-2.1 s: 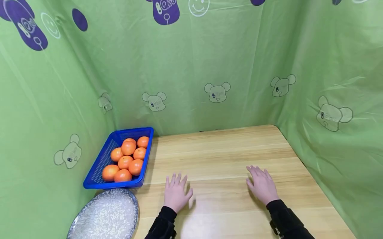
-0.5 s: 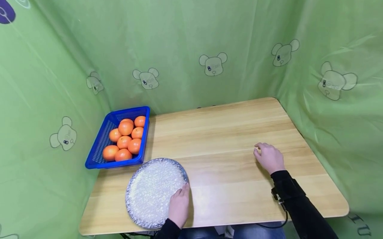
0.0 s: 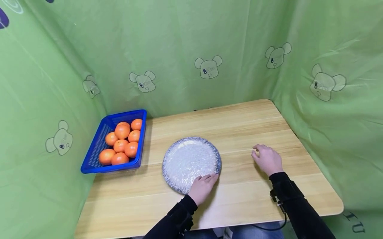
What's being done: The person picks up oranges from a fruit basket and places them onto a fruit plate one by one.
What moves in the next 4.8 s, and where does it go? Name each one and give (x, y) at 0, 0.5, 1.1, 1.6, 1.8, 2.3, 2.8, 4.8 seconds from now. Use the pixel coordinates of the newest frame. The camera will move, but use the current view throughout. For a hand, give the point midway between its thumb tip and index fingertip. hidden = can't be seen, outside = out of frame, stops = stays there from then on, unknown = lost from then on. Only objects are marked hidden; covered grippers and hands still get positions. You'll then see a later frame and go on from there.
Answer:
speckled round plate: (191, 165) (217, 157) (219, 155) stops
blue plastic basket: (116, 142) (116, 142) (116, 142) (116, 142) (115, 142) (122, 152) (126, 158) (127, 160)
orange: (132, 149) (132, 149) (132, 149) (132, 149) (131, 150) (140, 160) (146, 165) (147, 162)
orange: (122, 131) (122, 131) (122, 131) (122, 131) (122, 131) (129, 140) (132, 145) (133, 147)
orange: (135, 137) (135, 137) (135, 137) (135, 137) (134, 136) (143, 146) (147, 151) (148, 152)
orange: (120, 159) (120, 159) (120, 159) (120, 159) (119, 159) (127, 172) (132, 178) (136, 179)
orange: (121, 146) (121, 146) (121, 146) (121, 146) (121, 146) (128, 156) (131, 162) hidden
orange: (107, 157) (107, 157) (107, 157) (107, 157) (107, 157) (113, 168) (117, 175) hidden
orange: (137, 125) (137, 125) (137, 125) (137, 125) (136, 125) (144, 132) (147, 137) (150, 139)

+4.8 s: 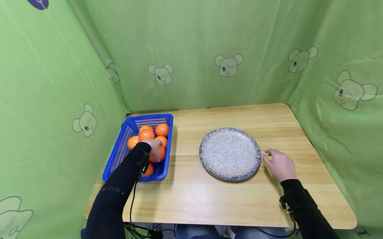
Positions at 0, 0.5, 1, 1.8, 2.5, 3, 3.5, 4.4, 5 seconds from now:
orange: (157, 153) (176, 124) (214, 132) (215, 135) stops
orange: (147, 136) (147, 136) (147, 136) (147, 136) (146, 135) (146, 133) (150, 128) (207, 151) (210, 152)
left hand: (161, 154) (181, 124) (218, 133) (221, 131) (156, 122) (150, 133) (162, 125) (213, 150) (217, 151)

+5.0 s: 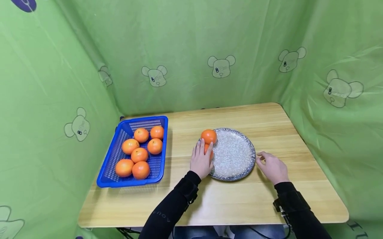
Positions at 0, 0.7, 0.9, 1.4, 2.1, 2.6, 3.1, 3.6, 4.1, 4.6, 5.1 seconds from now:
orange: (155, 146) (155, 146) (155, 146) (155, 152) (153, 139) (183, 129) (215, 160) (214, 162) (211, 159) stops
left hand: (213, 151) (174, 129) (162, 138) (161, 153) (161, 137) (189, 128) (221, 162) (220, 164) (204, 141) (152, 163) (150, 172)
right hand: (258, 156) (257, 155) (258, 155) (261, 156) (261, 156) (263, 158) (262, 157) (261, 157) (259, 152) (257, 148) (255, 148)

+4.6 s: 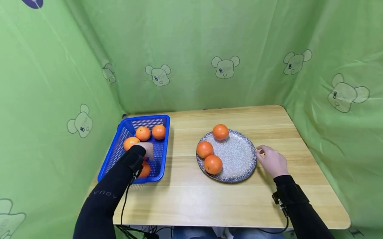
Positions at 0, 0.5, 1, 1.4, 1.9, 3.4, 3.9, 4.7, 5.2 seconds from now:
orange: (142, 169) (145, 169) (164, 133) (216, 150) (230, 169) (225, 170) stops
orange: (139, 154) (139, 154) (139, 154) (139, 154) (139, 154) (140, 155) (142, 157) (219, 143) (226, 155)
left hand: (153, 161) (151, 170) (171, 135) (222, 150) (236, 170) (146, 152) (148, 156) (221, 137) (229, 149)
right hand: (258, 150) (257, 150) (256, 150) (257, 151) (257, 152) (259, 151) (258, 150) (237, 143) (223, 155)

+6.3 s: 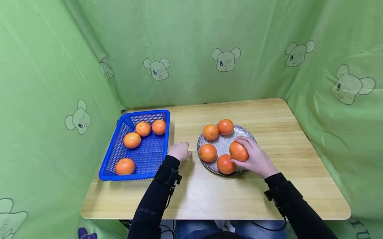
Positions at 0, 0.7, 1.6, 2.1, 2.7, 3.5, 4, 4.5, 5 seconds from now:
orange: (239, 151) (244, 128) (236, 131) (244, 139) stops
orange: (125, 167) (125, 167) (125, 167) (125, 167) (126, 166) (128, 166) (143, 138) (202, 144) (211, 161)
left hand: (191, 149) (192, 145) (189, 150) (186, 150) (155, 140) (133, 167) (150, 139) (208, 143) (217, 162)
right hand: (235, 151) (240, 129) (235, 130) (261, 123) (262, 136) (258, 138) stops

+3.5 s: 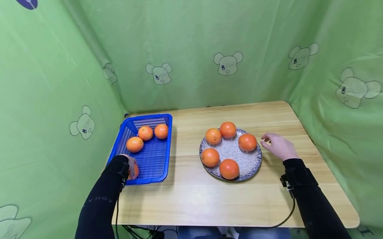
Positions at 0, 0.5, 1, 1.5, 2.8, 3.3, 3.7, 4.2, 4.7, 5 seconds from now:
orange: (130, 171) (146, 143) (206, 147) (214, 165) (210, 157) stops
orange: (161, 131) (161, 131) (161, 131) (161, 131) (161, 131) (160, 135) (156, 151) (154, 146) (198, 143) (223, 163)
left hand: (136, 172) (153, 143) (212, 147) (220, 166) (169, 116) (164, 131) (162, 147) (160, 146) (203, 144) (227, 163)

